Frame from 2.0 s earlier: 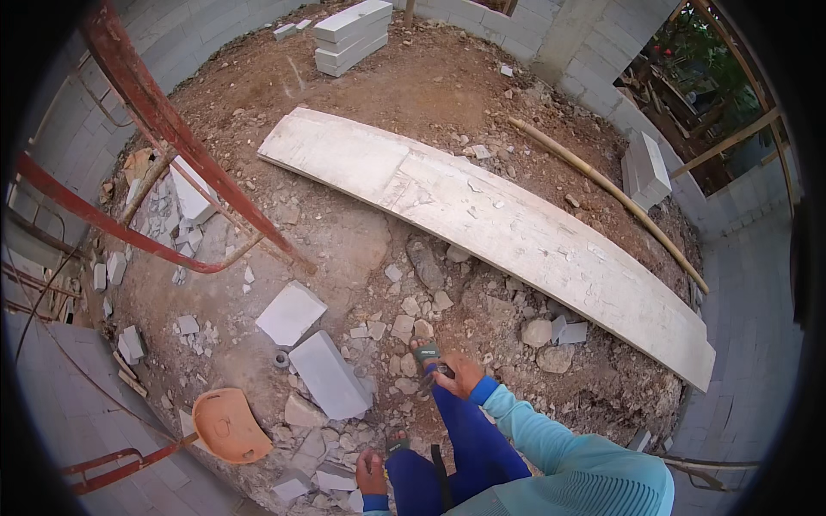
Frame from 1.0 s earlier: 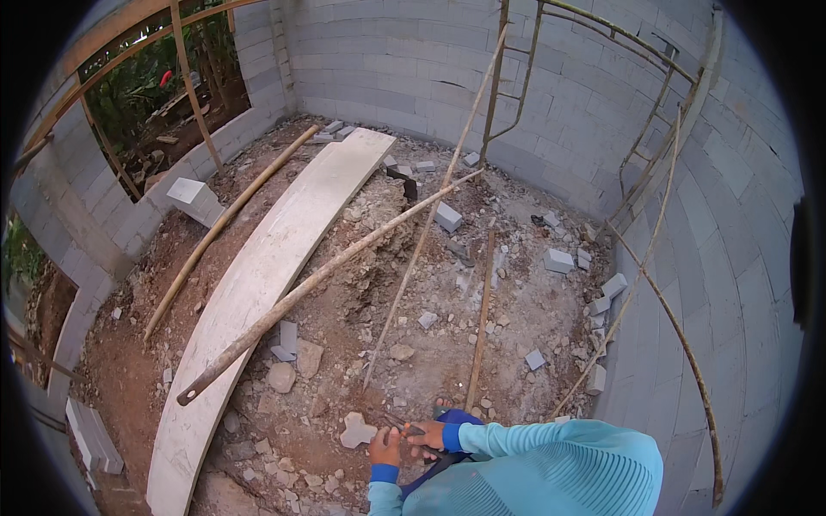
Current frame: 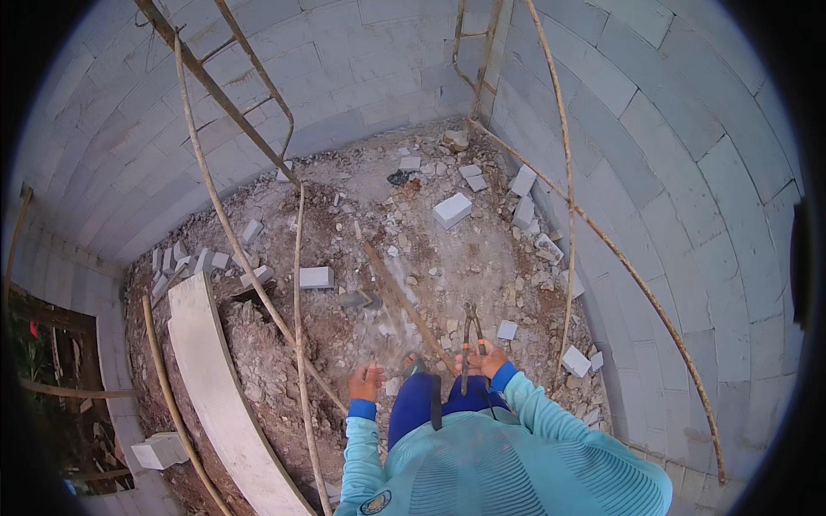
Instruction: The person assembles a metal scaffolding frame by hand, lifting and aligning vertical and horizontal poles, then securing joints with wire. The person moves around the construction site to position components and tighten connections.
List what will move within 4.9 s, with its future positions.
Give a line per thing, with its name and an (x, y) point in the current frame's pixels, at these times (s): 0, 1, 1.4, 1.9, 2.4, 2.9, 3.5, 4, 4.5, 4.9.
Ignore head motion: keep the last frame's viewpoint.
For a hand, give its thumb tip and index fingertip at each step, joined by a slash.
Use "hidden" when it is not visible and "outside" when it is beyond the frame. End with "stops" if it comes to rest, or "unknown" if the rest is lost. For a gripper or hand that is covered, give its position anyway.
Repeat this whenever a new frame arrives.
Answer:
metal pincers with orange-banded handles: (470, 335) (455, 145) (435, 131) (424, 102) (432, 107) (436, 124) (449, 124) stops
left hand: (372, 363)/(376, 364) (365, 175)/(368, 185) (368, 144)/(370, 152) (391, 95)/(391, 101) (431, 106)/(431, 106) (454, 126)/(456, 126) (457, 121)/(457, 124) (455, 122)/(447, 128) stops
right hand: (469, 356)/(468, 346) (451, 150)/(456, 149) (430, 133)/(431, 133) (418, 103)/(418, 104) (426, 107)/(426, 108) (428, 122)/(430, 124) (442, 123)/(443, 124) (442, 127)/(447, 130) (433, 116)/(440, 126) (431, 125)/(437, 133)

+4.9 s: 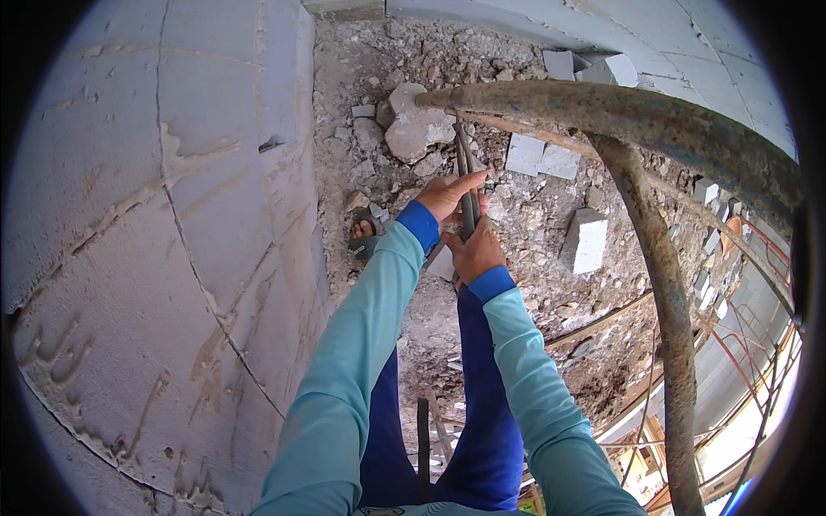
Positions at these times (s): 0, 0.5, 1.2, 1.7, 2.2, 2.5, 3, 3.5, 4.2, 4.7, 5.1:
metal pincers with orange-banded handles: (466, 177) (460, 175) (457, 178) (454, 177) (448, 161) (447, 162) (461, 167) (449, 172) (450, 174) (463, 174) (457, 180)
left hand: (482, 169)/(478, 190) (487, 183)/(478, 203) (474, 178)/(479, 194) (464, 180)/(469, 202) (460, 165)/(461, 180) (461, 171)/(462, 182) (482, 170)/(462, 181) (460, 160)/(467, 182) (454, 158)/(467, 184) (453, 132)/(440, 137) (441, 155)/(438, 139)
right hand: (440, 236)/(464, 221) (435, 243)/(442, 232) (436, 241)/(434, 249) (433, 245)/(433, 242) (455, 205)/(435, 197) (455, 209)/(432, 202) (465, 210)/(444, 200) (436, 231)/(450, 223) (434, 228)/(434, 216) (464, 223)/(467, 217) (435, 230)/(450, 229)

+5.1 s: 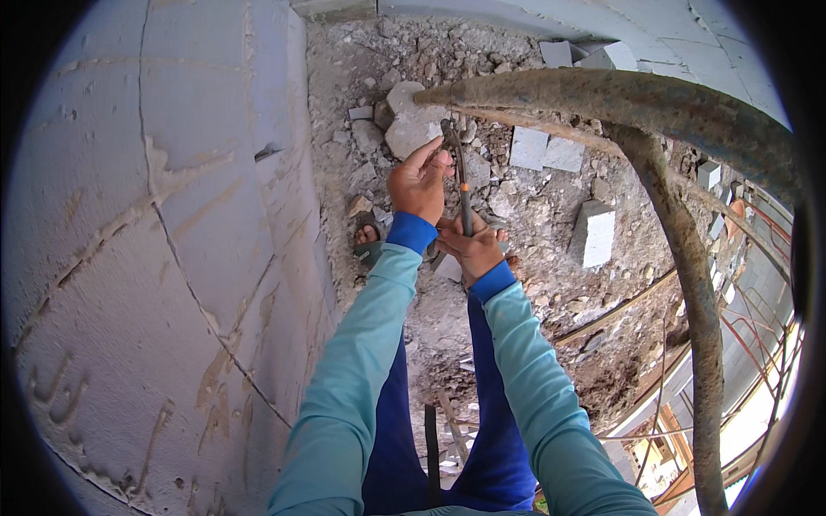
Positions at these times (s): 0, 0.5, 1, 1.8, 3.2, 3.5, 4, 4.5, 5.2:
metal pincers with orange-banded handles: (462, 178) (455, 162) (463, 179) (453, 164) (455, 172) (454, 171) (452, 193) (487, 206) (520, 273)
thin piece of tie wire: hidden hidden hidden hidden hidden hidden (427, 140) (460, 192) hidden
left hand: (445, 153)/(441, 137) (474, 158)/(435, 166) (457, 157)/(471, 172) (463, 150)/(457, 162) (467, 177)/(458, 194) (474, 182)/(450, 205) (420, 147)/(414, 154) (460, 190)/(453, 193) (432, 165)/(411, 157)
right hand: (443, 231)/(458, 229) (445, 239)/(460, 215) (443, 233)/(456, 223) (455, 241)/(472, 227) (440, 243)/(478, 201) (435, 228)/(458, 208) (454, 247)/(444, 225) (481, 259)/(478, 238) (510, 317)/(512, 300)

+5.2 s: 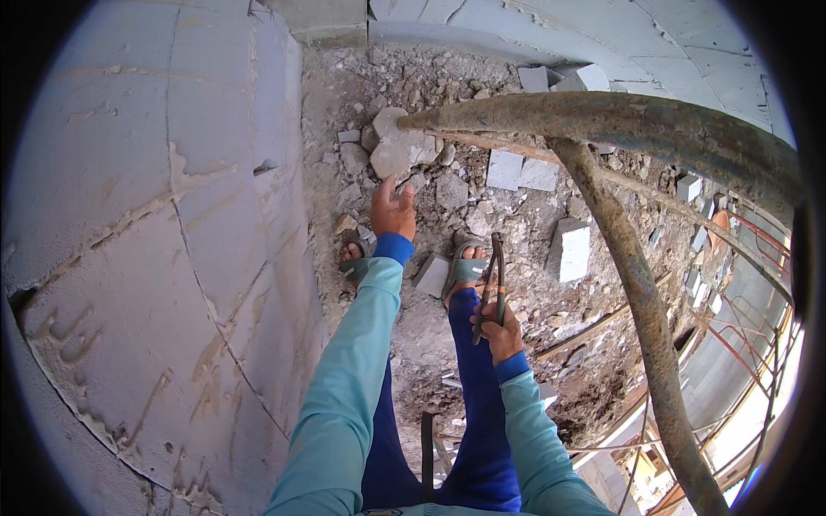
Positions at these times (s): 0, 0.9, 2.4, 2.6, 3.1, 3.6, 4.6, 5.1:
metal pincers with orange-banded handles: (493, 284) (489, 314) (531, 279) (532, 301) (536, 325) (524, 370) (522, 363) (536, 361)
thin piece of tie wire: hidden (264, 129) (539, 219) hidden hidden hidden hidden hidden
left hand: (411, 184)/(392, 177) (345, 162)/(353, 143) (526, 217)/(510, 204) (494, 176)/(490, 170) (504, 181)/(499, 165) (669, 452)/(724, 343) (723, 428)/(704, 421) unknown
right hand: (485, 326)/(486, 310) (480, 359)/(483, 344) (507, 322)/(513, 313) (509, 337)/(516, 330) (508, 365)/(515, 356) (507, 378)/(510, 374) (529, 351)/(522, 349) (540, 360)/(532, 358)

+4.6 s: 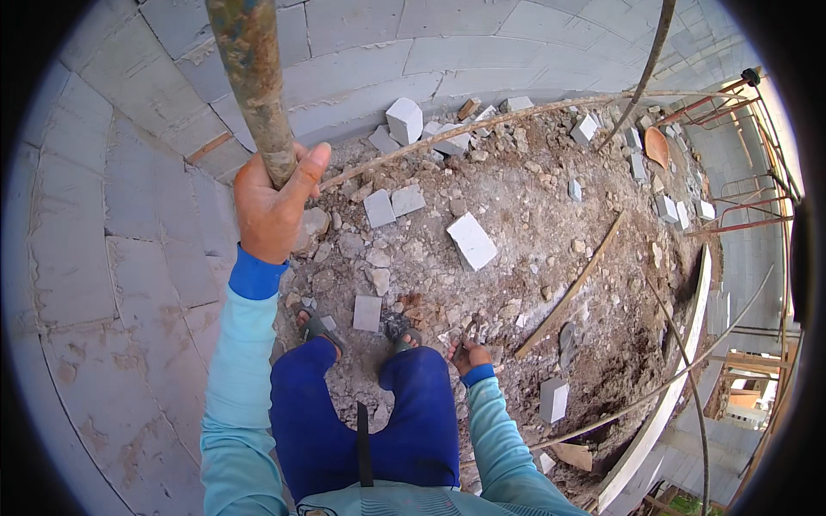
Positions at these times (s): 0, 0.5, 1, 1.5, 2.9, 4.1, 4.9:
metal pincers with orange-banded handles: (465, 348) (480, 342) (561, 305) (550, 322) hidden hidden hidden
rusty X-shaped scaffold cross brace: (638, 94) (638, 94) (638, 94) (638, 94) hidden outside outside
rusty yellow-green scaffold end frame: (252, 64) (225, 11) (225, 11) (225, 11) hidden hidden hidden
left hand: (318, 151)/(308, 169) (393, 252)/(309, 180) unknown
right hand: (464, 334)/(456, 335) (483, 339)/(474, 340) (559, 311)/(550, 313) (557, 318)/(548, 322) unknown

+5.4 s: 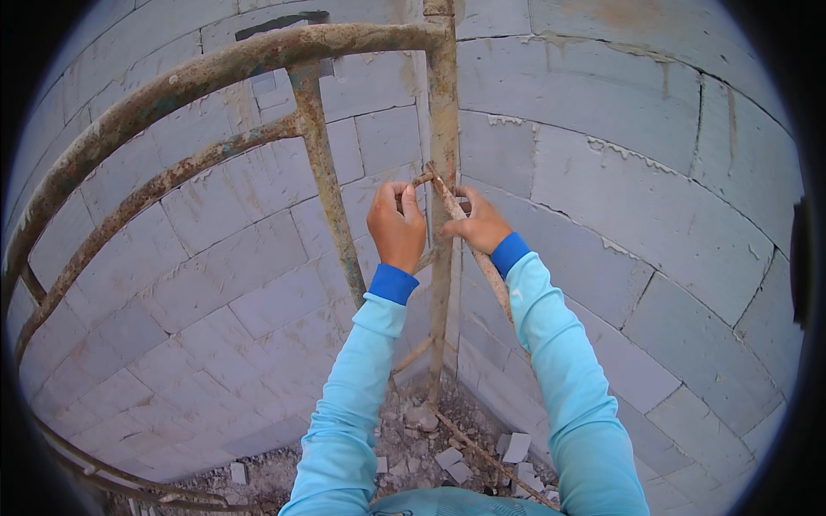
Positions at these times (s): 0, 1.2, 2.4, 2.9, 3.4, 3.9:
rusty X-shaped scaffold cross brace: (552, 464) (549, 479) (520, 506) outside outside (483, 472)
rusty yellow-green scaffold end frame: (314, 133) (314, 133) (338, 127) (326, 142) (335, 169) (346, 271)
left hand: (407, 187)/(405, 192) (411, 179)/(433, 203) (365, 203)/(339, 190) (350, 204)/(331, 191) (354, 192)/(334, 184) (323, 175)/(315, 171)
right hand: (443, 229)/(454, 190) (443, 229)/(458, 199) (451, 236)/(469, 229) (410, 271)/(428, 267) (452, 248)/(472, 250) (473, 274)/(491, 285)

